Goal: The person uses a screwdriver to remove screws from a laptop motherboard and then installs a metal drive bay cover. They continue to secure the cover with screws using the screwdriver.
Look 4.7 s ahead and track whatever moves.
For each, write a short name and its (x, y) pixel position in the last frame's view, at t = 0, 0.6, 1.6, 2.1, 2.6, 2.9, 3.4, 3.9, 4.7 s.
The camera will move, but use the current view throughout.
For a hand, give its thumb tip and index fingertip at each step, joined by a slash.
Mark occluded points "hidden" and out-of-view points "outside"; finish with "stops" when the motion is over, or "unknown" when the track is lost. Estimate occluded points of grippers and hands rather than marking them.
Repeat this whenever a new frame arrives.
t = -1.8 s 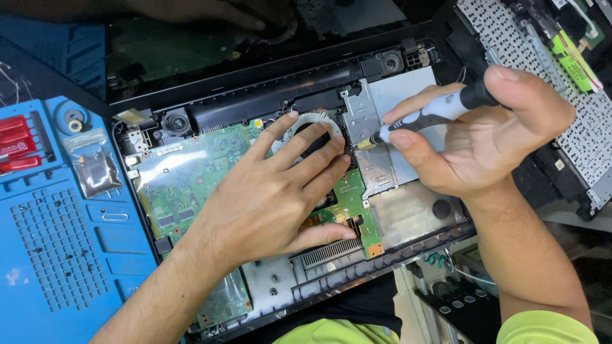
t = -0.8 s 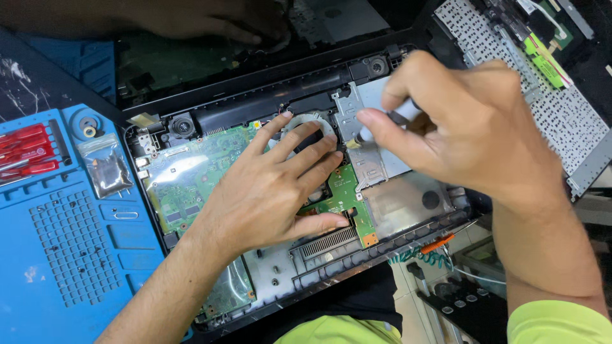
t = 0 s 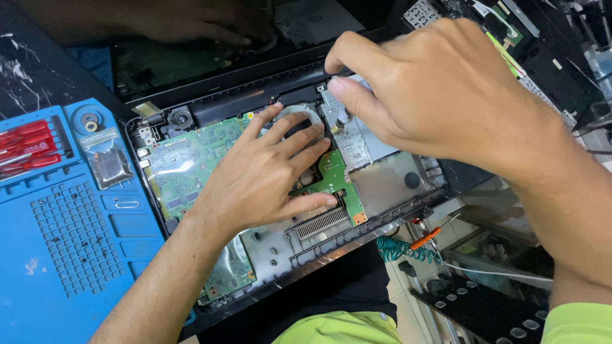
gray and black precision screwdriver: (344, 115) (347, 115) (347, 117) (345, 118) (342, 116) (342, 116) (344, 115) (341, 120) (476, 103)
left hand: (338, 208)/(328, 146) (338, 211)/(327, 147) (336, 213)/(327, 148) (336, 213)/(328, 147) (336, 214)/(328, 146) (335, 214)/(327, 146) (336, 204)/(312, 127) (338, 213)/(309, 133) (329, 206)/(313, 144)
right hand: (341, 87)/(351, 71) (342, 86)/(345, 66) (338, 93)/(336, 67) (347, 94)/(347, 78) (349, 108)/(340, 82) (334, 102)/(347, 84) (359, 100)/(346, 81) (346, 110)/(339, 95) (486, 126)/(494, 108)

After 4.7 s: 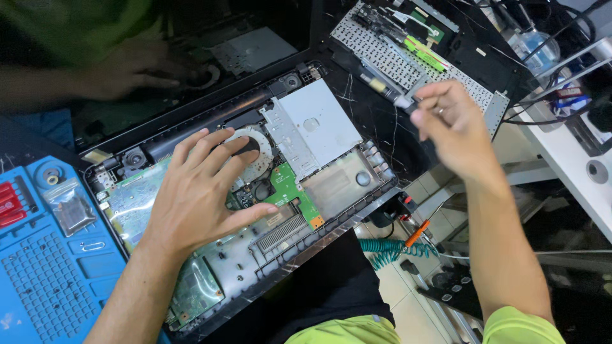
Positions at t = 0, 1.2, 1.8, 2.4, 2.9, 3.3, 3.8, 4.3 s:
gray and black precision screwdriver: (402, 100) (383, 124) stops
metal drive bay cover frame: hidden (430, 82) (344, 182) stops
right hand: (415, 119)/(418, 102) (413, 91)/(417, 88) (377, 195)/(370, 188) (371, 197)/(364, 189) (372, 200)/(365, 193) (366, 201)/(362, 195) (364, 189)/(361, 176) (372, 176)/(378, 171)

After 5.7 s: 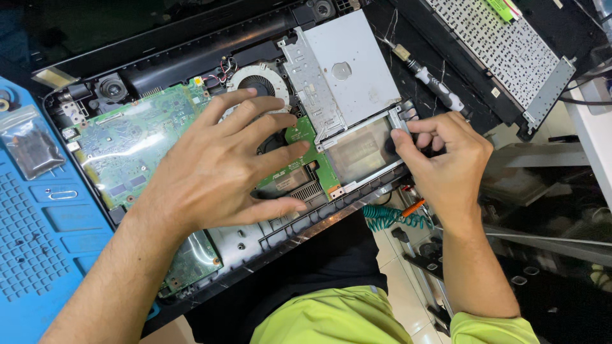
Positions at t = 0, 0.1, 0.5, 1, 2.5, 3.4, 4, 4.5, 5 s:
gray and black precision screwdriver: (430, 81) (430, 81) (430, 81) (430, 81) (463, 43) (455, 50) (453, 50) (452, 51) (447, 55)
left hand: (311, 212)/(303, 155) (314, 220)/(311, 157) (317, 223)/(313, 157) (316, 221)/(314, 159) (299, 201)/(285, 141) (302, 191)/(282, 136) (303, 188)/(282, 135) (301, 189)/(281, 136) (323, 212)/(303, 173)
right hand: (401, 134)/(410, 134) (400, 133)/(409, 133) (403, 132)/(409, 131) (444, 106)/(458, 84) (493, 38)/(472, 42) (488, 40)/(464, 40) (488, 41)/(469, 42) (488, 41)/(470, 42) (484, 44)/(465, 42)

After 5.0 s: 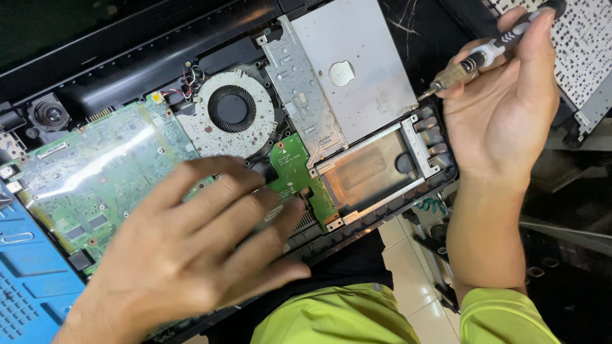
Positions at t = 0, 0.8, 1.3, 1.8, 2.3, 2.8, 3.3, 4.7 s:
gray and black precision screwdriver: (491, 52) (482, 53) (486, 54) (506, 63) (562, 132) (566, 124) (455, 79) (67, 196)
left hand: (316, 266)/(292, 215) (347, 306)/(330, 233) (344, 310)/(337, 236) (342, 291)/(336, 220) (337, 276)/(325, 212) (334, 261)/(316, 207) (261, 179)/(248, 160) (243, 162)/(225, 137)
right hand: (546, 28)/(517, 23) (543, 26)/(502, 27) (547, 30)/(499, 33) (560, 29)/(515, 33) (577, 129)/(516, 144) (601, 104)/(534, 115) (484, 84)/(479, 54) (63, 233)/(79, 160)

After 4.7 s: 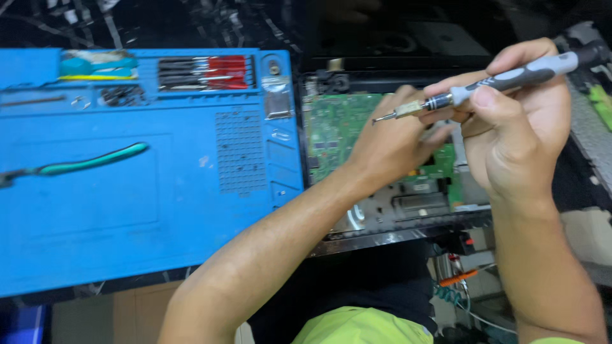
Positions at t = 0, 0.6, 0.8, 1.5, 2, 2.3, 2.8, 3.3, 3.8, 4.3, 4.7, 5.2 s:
gray and black precision screwdriver: (492, 84) (573, 129) (566, 135) (595, 145) (597, 135) (582, 129) (564, 118) (581, 141) (562, 151) (543, 155) (545, 153) (528, 157)
tiny black screw: (374, 121) (467, 123) (468, 129) (481, 148) (482, 147) (477, 139) (464, 137) hidden hidden hidden hidden hidden
left hand: (448, 134)/(445, 119) (478, 143)/(472, 125) (471, 135)/(470, 130) (479, 155)/(475, 155) (476, 154)/(472, 154) (472, 145)/(468, 149) (473, 142)/(467, 143) (456, 179)/(454, 155) (458, 194)/(456, 170) (461, 211)/(459, 173) stops
right hand: (475, 97)/(499, 76) (555, 137)/(578, 128) (551, 142)/(569, 132) (576, 152)/(597, 140) (561, 145)/(595, 133) (549, 139)/(591, 119) (538, 128)/outside (544, 146)/outside (524, 159)/outside (508, 169)/(591, 158) (525, 163)/(582, 137) (516, 173)/(552, 154)

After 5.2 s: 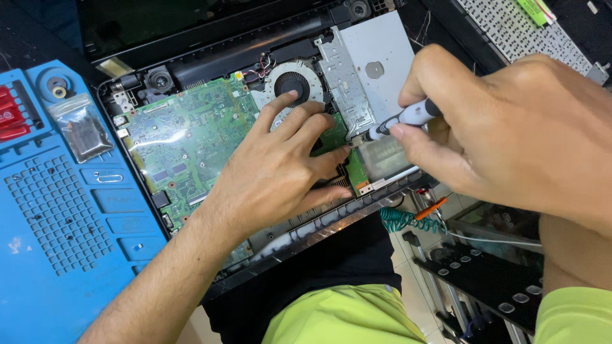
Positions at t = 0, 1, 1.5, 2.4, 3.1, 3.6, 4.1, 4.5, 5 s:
left hand: (353, 198)/(342, 158) (350, 201)/(342, 160) (351, 200)/(343, 160) (351, 200)/(345, 159) (351, 201)/(345, 159) (356, 199)/(328, 170) (355, 197)/(329, 166) stops
right hand: (398, 141)/(431, 106) (393, 124)/(433, 93) (377, 123)/(448, 99) (379, 115)/(453, 111) (380, 118)/(457, 113) (396, 130)/(426, 81) (379, 122)/(449, 108) (380, 131)/(448, 105) (389, 157)/(398, 114)

